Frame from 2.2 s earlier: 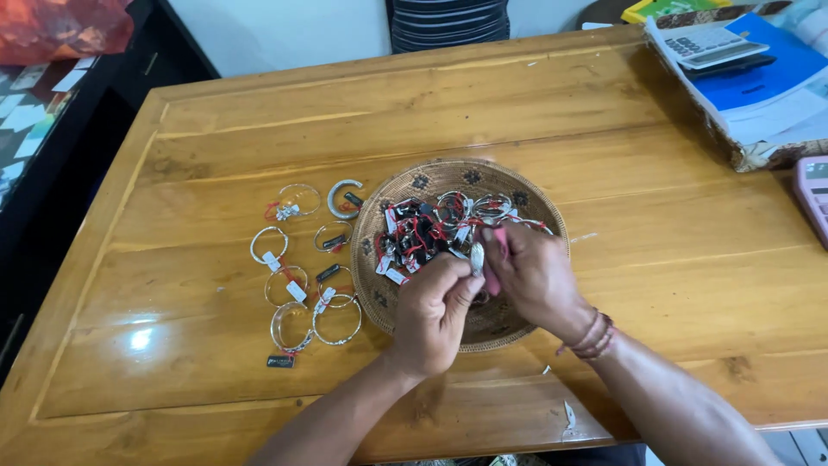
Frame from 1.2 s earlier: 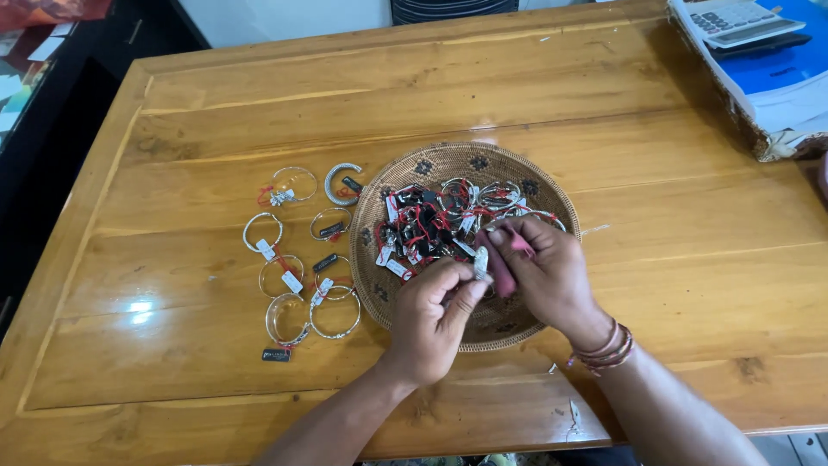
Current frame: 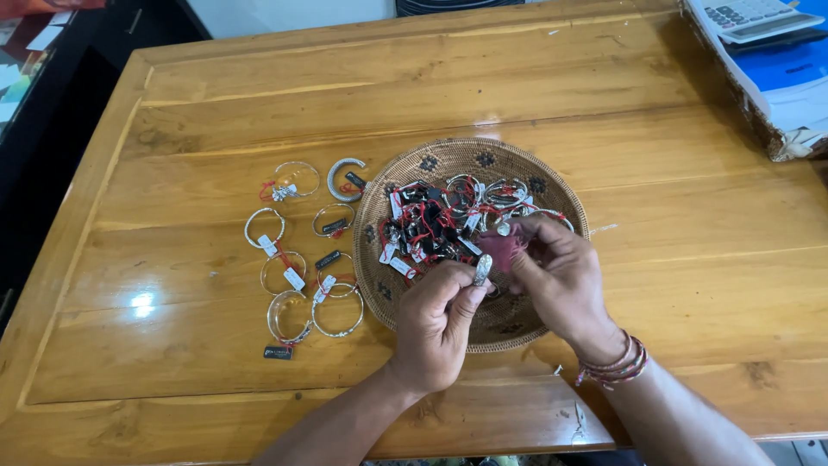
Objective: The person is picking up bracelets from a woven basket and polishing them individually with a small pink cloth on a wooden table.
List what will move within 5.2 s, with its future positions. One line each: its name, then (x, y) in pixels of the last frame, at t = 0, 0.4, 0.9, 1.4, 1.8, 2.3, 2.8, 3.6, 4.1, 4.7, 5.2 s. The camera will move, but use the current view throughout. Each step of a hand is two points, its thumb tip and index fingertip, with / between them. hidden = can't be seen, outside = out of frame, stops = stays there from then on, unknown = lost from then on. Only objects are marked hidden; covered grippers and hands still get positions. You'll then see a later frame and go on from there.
silver cuff bracelet: (485, 263) (492, 267) (495, 273) (486, 267) (489, 268) (492, 273) (465, 263) (478, 292) (506, 279) (495, 275) (492, 275)
small pink polishing cloth: (502, 249) (499, 248) (494, 262) (511, 243) (509, 243) (494, 255) (506, 276) (471, 281) (503, 255) (500, 255) (488, 265)
left hand: (479, 284)/(482, 291) (487, 288)/(488, 295) (487, 291)/(490, 295) (481, 291)/(483, 300) (483, 287)/(482, 301) (488, 293)/(483, 301) (446, 255)/(468, 260) (479, 274)/(486, 317) (495, 303)/(486, 274) (502, 294)/(477, 307) (495, 291)/(463, 315)
right hand: (497, 247)/(497, 240) (502, 251)/(504, 253) (491, 270)/(477, 264) (501, 252)/(499, 252) (497, 243)/(517, 263) (489, 256)/(498, 259) (499, 286)/(491, 282) (476, 280)/(488, 278) (514, 256)/(510, 254) (513, 262)/(508, 261) (494, 270)/(484, 273)

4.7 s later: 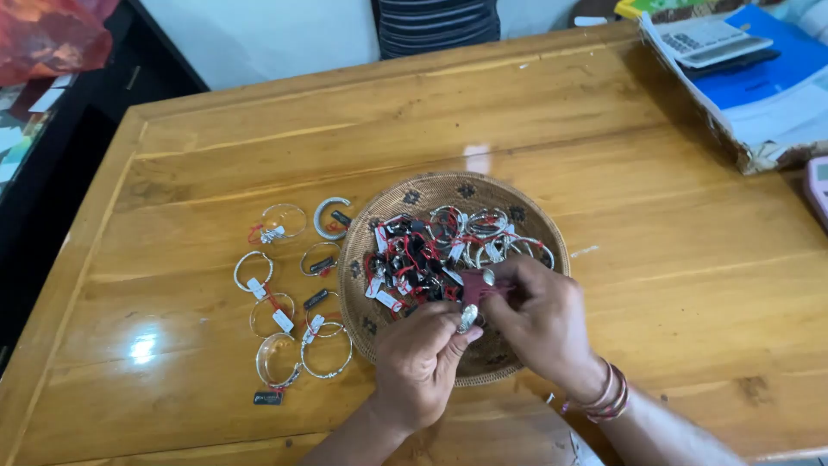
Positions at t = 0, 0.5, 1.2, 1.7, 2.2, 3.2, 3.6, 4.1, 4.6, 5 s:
silver cuff bracelet: (471, 311) (469, 311) (465, 299) (474, 304) (469, 302) (485, 312) (493, 319) (497, 325) (488, 325) (490, 325)
small pink polishing cloth: (480, 287) (470, 298) (483, 292) (473, 297) (490, 287) (490, 299) (485, 304) (490, 302) (501, 296) (496, 299)
left hand: (479, 329)/(455, 344) (473, 327)/(443, 353) (467, 323)/(462, 330) (473, 328)/(464, 338) (470, 330)/(447, 350) (485, 340)/(469, 351) (485, 339)/(482, 332) (477, 341)/(481, 329) (492, 349)/(484, 330) (482, 345)/(486, 335)
right hand: (493, 294)/(487, 293) (476, 302)/(466, 305) (479, 289)/(481, 297) (479, 299)/(487, 312) (486, 292)/(487, 289) (480, 295)/(496, 309) (478, 298)/(480, 316) (483, 299)/(476, 312) (505, 292)/(496, 287) (488, 301)/(491, 304)

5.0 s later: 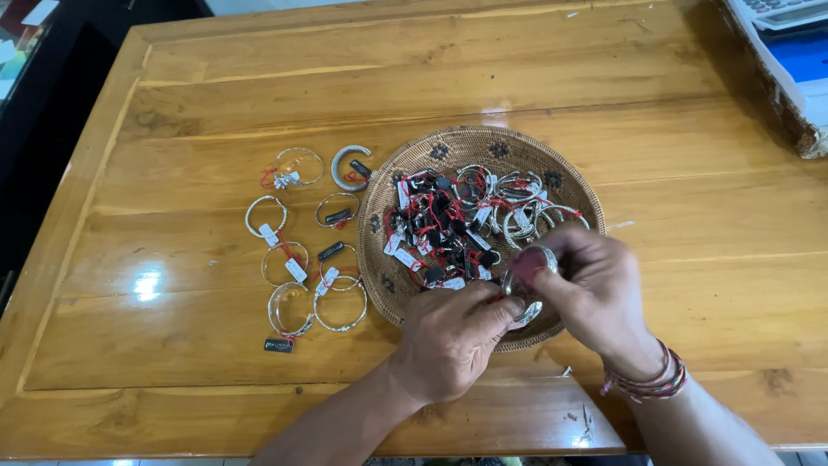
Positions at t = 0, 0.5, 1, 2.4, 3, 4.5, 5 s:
silver cuff bracelet: (525, 293) (527, 297) (522, 294) (508, 286) stops
small pink polishing cloth: (529, 265) (528, 261) (526, 262) (508, 277) (526, 257) (529, 263) (505, 271)
left hand: (514, 311)/(520, 302) (522, 314)/(517, 305) (519, 313)/(509, 313) (510, 309)/(510, 299) (514, 312)/(489, 326) (509, 317)/(471, 337) (504, 310)/(504, 299)
right hand: (519, 267)/(523, 270) (525, 260)/(550, 270) (523, 265)/(547, 277) (506, 279)/(501, 278) (521, 249)/(535, 247) (531, 253)/(531, 250) (503, 273)/(496, 274)

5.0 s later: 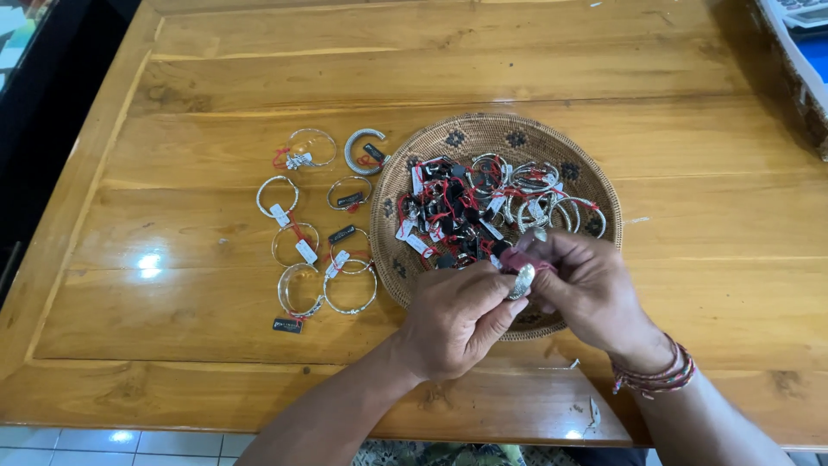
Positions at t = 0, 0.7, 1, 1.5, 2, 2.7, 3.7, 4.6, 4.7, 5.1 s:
silver cuff bracelet: (523, 276) (510, 268) (513, 271) (529, 279) (537, 279) (533, 274) (532, 274) (535, 282) stops
small pink polishing cloth: (520, 261) (532, 270) (523, 256) (537, 248) (521, 261) (527, 247) (518, 263) (535, 247) (521, 261) (523, 260)
left hand: (521, 300)/(521, 289) (506, 289)/(522, 275) (511, 290)/(522, 278) (517, 294)/(522, 291) (527, 297)/(518, 302) (522, 297)/(514, 303) (521, 296)/(516, 302) (520, 298)/(520, 304) (523, 299)/(520, 304) (533, 304)/(520, 300)
right hand: (518, 264)/(510, 264) (515, 269)/(516, 281) (515, 253)/(520, 269) (545, 251)/(554, 266) (522, 255)/(538, 268) (527, 243)/(538, 262) (509, 256)/(518, 270) (529, 248)/(544, 263) (516, 255)/(530, 272) (522, 254)/(541, 274)

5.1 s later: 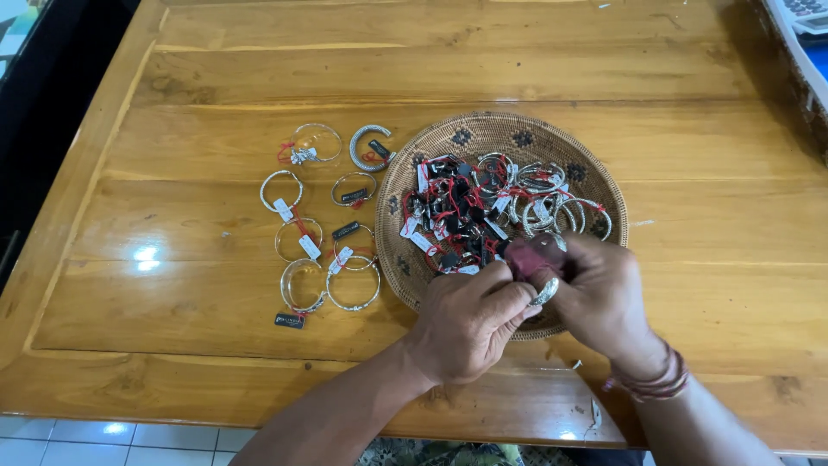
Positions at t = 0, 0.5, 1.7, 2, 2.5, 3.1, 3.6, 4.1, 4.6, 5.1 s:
silver cuff bracelet: (545, 285) (546, 284) (521, 265) (516, 265) (521, 268) (511, 260) (534, 278) (543, 286) (527, 272) (516, 259)
small pink polishing cloth: (528, 259) (529, 268) (542, 247) (534, 248) (536, 248) (545, 249) (526, 254) (537, 259) (539, 241) (550, 240)
left hand: (538, 304)/(525, 300) (538, 303)/(530, 295) (519, 287)/(504, 308) (515, 281)/(499, 310) (517, 282)/(499, 311) (503, 282)/(513, 300) (529, 302)/(508, 315) (535, 305)/(516, 309) (523, 297)/(493, 311) (508, 281)/(487, 299)
right hand: (527, 253)/(546, 273) (518, 265)/(538, 289) (542, 248)/(538, 253) (541, 250)/(537, 246) (544, 249)/(539, 251) (533, 246)/(534, 268) (534, 256)/(549, 265) (524, 260)/(545, 290) (533, 244)/(548, 249) (541, 236)/(556, 234)

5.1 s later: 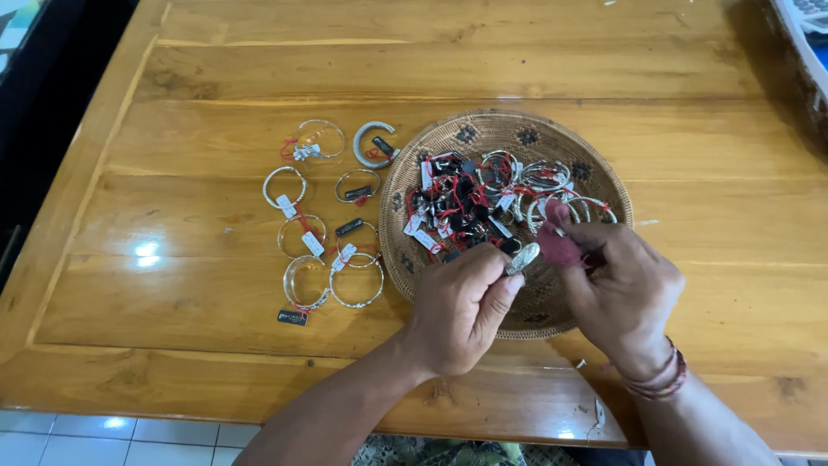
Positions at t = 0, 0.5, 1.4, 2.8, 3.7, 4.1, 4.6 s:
silver cuff bracelet: (524, 258) (507, 254) (512, 268) (504, 262) (511, 270) (532, 263) (531, 276)
small pink polishing cloth: (558, 239) (530, 285) (543, 275) (537, 289) (552, 298) (565, 286) (552, 264)
left hand: (517, 279)/(494, 297) (501, 273)/(516, 294) (485, 242)/(509, 272) (493, 267)/(520, 266) (501, 265)/(522, 244) (550, 308)/(516, 292) (528, 290)/(520, 288)
right hand: (549, 235)/(564, 233) (529, 269)/(528, 283) (563, 251)/(534, 260) (542, 264)/(522, 237) (541, 259)/(526, 263) (569, 234)/(558, 256) (548, 258)/(542, 236)

